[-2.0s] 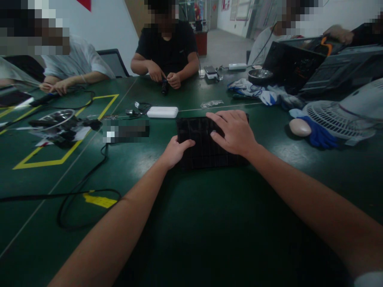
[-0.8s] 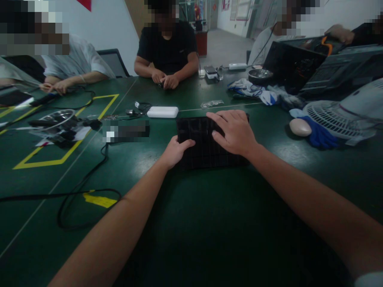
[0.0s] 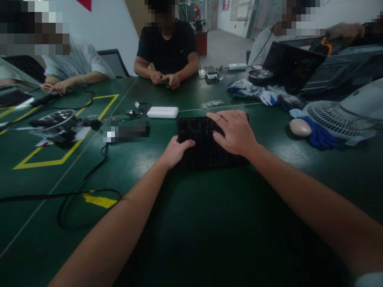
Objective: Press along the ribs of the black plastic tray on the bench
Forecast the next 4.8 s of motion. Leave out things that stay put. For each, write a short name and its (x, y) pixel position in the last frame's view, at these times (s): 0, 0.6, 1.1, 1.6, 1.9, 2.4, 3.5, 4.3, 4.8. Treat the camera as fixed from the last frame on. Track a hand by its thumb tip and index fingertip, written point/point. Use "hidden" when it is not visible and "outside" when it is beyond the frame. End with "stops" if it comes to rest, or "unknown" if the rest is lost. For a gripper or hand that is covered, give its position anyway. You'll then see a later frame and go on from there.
right hand: (213, 133)/(207, 115) (213, 132)/(208, 115) (214, 132)/(214, 129) (213, 132)/(215, 131) stops

